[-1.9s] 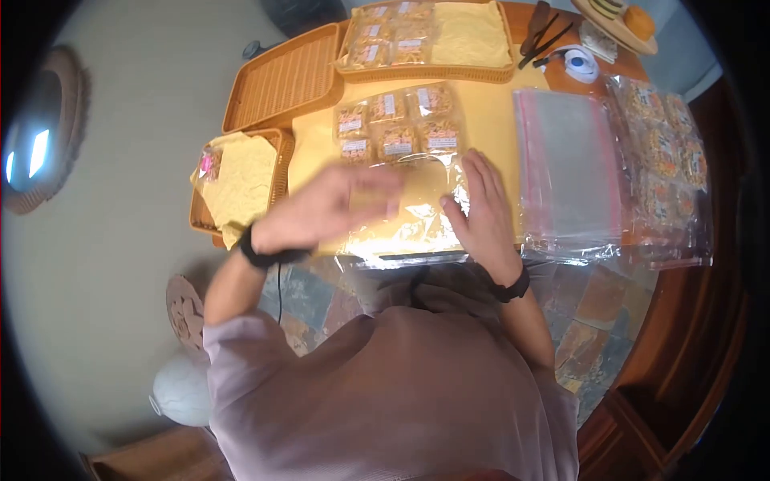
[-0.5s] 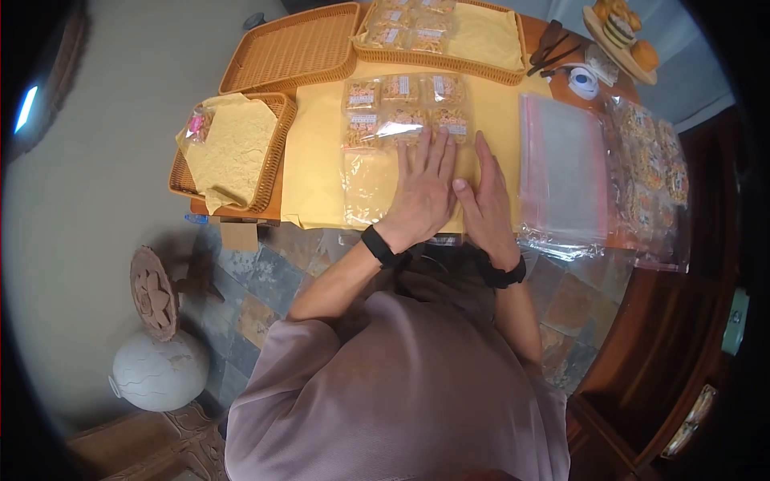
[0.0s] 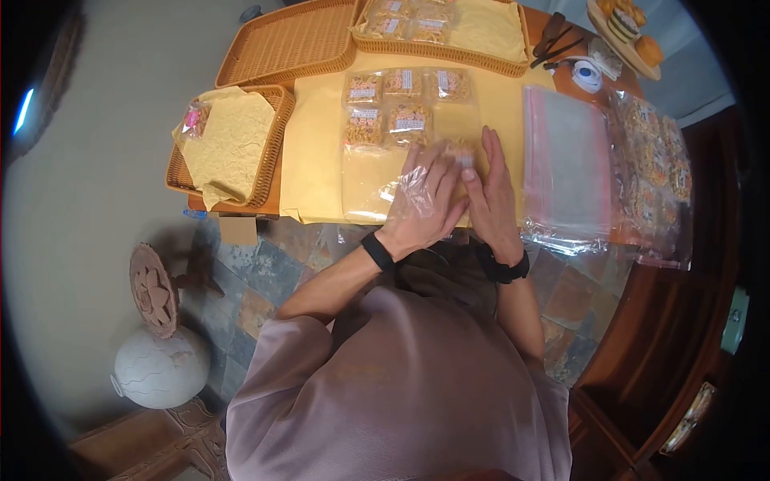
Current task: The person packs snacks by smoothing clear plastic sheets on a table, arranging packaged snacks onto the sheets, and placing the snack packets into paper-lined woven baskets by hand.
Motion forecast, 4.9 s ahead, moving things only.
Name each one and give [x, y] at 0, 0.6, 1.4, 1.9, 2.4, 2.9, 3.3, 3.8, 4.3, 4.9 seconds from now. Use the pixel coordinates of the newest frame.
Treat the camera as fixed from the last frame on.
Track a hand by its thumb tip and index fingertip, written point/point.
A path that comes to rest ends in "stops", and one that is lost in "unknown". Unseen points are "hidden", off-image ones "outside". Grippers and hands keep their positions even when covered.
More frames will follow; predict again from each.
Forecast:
clear plastic bag: [409, 154] [406, 157] [411, 139] [414, 130] [411, 146] [410, 152] [405, 158] [405, 166] stops
wrapped snack packet: [458, 162] hidden hidden [470, 2] stops
left hand: [460, 201]/[454, 162] [421, 286]/[438, 268] [486, 9]/outside [462, 12]/outside [436, 3]/outside [400, 244]/[404, 226] [438, 262]/[447, 237] [413, 257]/[401, 227] [415, 241]/[419, 216] [432, 202]/[412, 162]
right hand: [464, 168]/[493, 132] [455, 178]/[471, 135] [460, 187]/[475, 164] [458, 186]/[468, 166] [464, 186]/[474, 171] [459, 192]/[468, 174] [460, 185]/[475, 161] stops

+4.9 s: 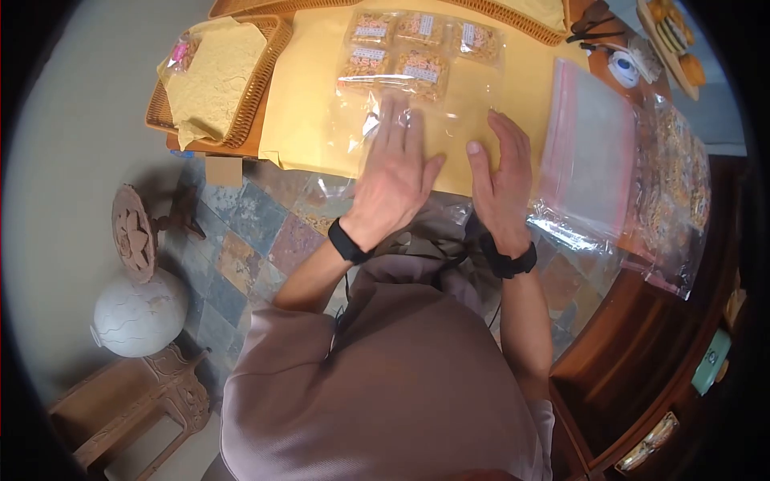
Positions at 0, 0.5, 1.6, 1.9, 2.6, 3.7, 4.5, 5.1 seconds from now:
clear plastic bag: [411, 115] [420, 106] stops
wrapped snack packet: [420, 73] [420, 73] [420, 73] [426, 67] [447, 247] outside outside outside
left hand: [436, 162]/[418, 113] [445, 194]/[420, 135] [475, 166]/[468, 118] [469, 134]/[455, 77] [439, 245]/[445, 183] outside outside outside
right hand: [472, 144]/[492, 119] [456, 167]/[479, 125] [483, 158]/[481, 144] [477, 160]/[481, 139] [484, 161]/[498, 122] outside outside outside

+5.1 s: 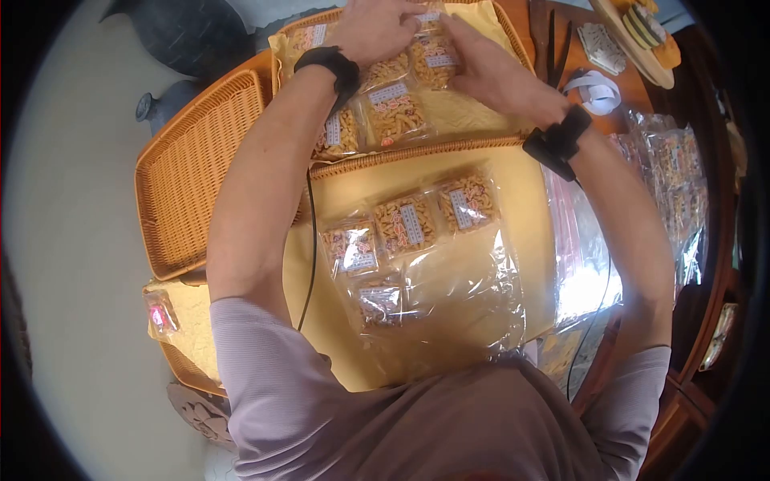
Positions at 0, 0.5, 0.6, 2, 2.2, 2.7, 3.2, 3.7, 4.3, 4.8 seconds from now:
left hand: [413, 18]/[417, 9] [404, 69]/outside [396, 83]/[363, 2] [486, 259]/[461, 141] [590, 386]/[654, 335] [559, 412]/[618, 397] [580, 414]/[607, 416] outside [490, 426]/[494, 407] [442, 371]/[447, 366]
right hand: [461, 68]/[440, 19] [443, 83]/[427, 20] [443, 83]/[424, 15] [533, 221]/[516, 136] [497, 251]/[479, 212] [451, 324]/[450, 306] [467, 317]/[468, 299] [513, 349]/[509, 337] [502, 401]/[500, 397] [478, 406]/[474, 400]

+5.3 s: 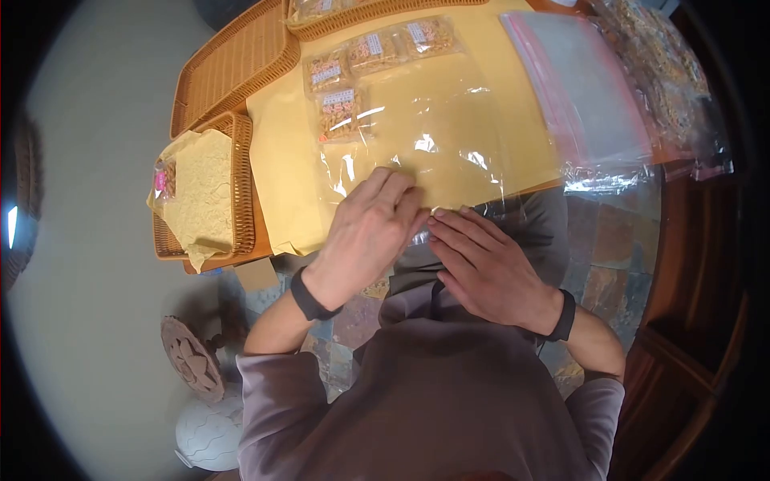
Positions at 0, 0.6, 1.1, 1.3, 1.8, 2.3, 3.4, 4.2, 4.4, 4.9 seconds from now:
wrapped snack packet: [339, 113] [339, 113] [339, 113] [339, 113] [367, 158] [398, 211] outside outside stops
left hand: [411, 213]/[414, 196] [392, 180]/[396, 166] [374, 144]/[375, 133] [390, 171]/[392, 157] [356, 141]/[347, 118] [326, 109]/[326, 89] [280, 99]/[289, 88] [284, 100]/[292, 89] stops
right hand: [447, 276]/[438, 242] [443, 277]/[426, 251] [431, 210]/[431, 151] [452, 238]/[448, 186] [367, 149]/[351, 106] [426, 222]/[411, 193] outside outside outside outside

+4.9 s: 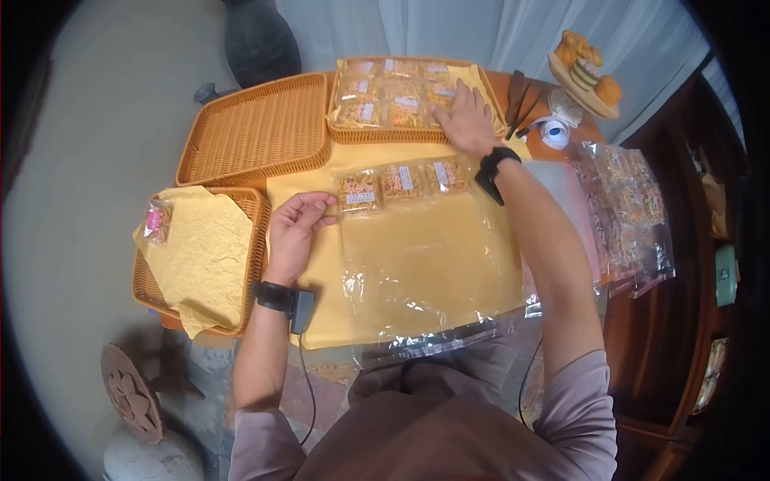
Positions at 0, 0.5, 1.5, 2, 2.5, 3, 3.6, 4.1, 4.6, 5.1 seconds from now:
left hand: [319, 202]/[327, 194] [309, 232]/[298, 190] [483, 257]/[486, 143] [451, 255]/[447, 120] [354, 305]/[321, 195] [439, 391]/[422, 302] [398, 348]/[406, 327] [391, 336]/[400, 321] [443, 367]/[454, 348] [445, 279]/[434, 233]
right hand: [430, 112]/[461, 84] [538, 350]/[530, 275] [648, 469]/[650, 455] unknown

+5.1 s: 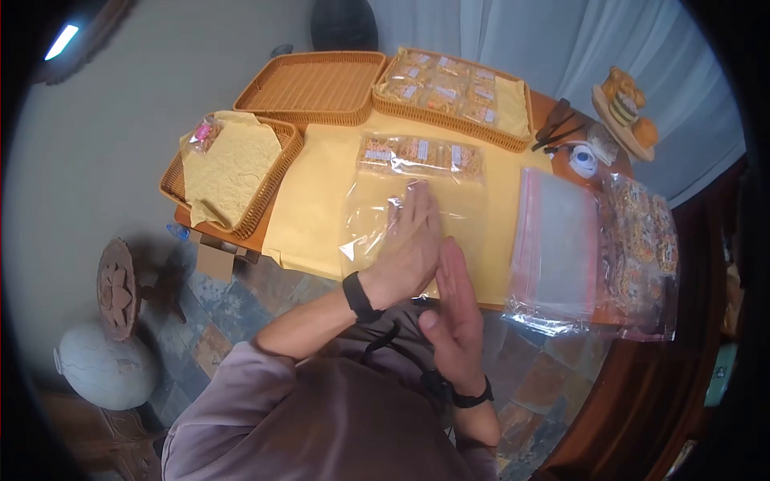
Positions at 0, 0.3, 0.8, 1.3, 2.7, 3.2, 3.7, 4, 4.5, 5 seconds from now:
clear plastic bag: [411, 216] [396, 215] [389, 217] [386, 229] [376, 239] [365, 236] [370, 258] [371, 245] [408, 237] [411, 223]
wrapped snack packet: [463, 159] [463, 159] [458, 201] [454, 227] [433, 252] [391, 274] [340, 327] [372, 220] [505, 76] [505, 85]
left hand: [431, 248]/[432, 198] [432, 233]/[441, 188] [424, 234]/[443, 196] [427, 258]/[434, 237] [398, 259]/[414, 253] [360, 289]/[390, 264] [287, 349]/[331, 309] [302, 249]/[363, 208] [512, 99]/[519, 70] [513, 93]/[514, 80]
right hand: [416, 315]/[455, 245] [366, 338]/[412, 257] [411, 331]/[431, 264] [445, 239]/[480, 212] [466, 245]/[467, 243] [467, 242]/[467, 241] [463, 263]/[467, 245] [464, 257]/[469, 252] [456, 260]/[463, 254] [451, 258]/[460, 240]

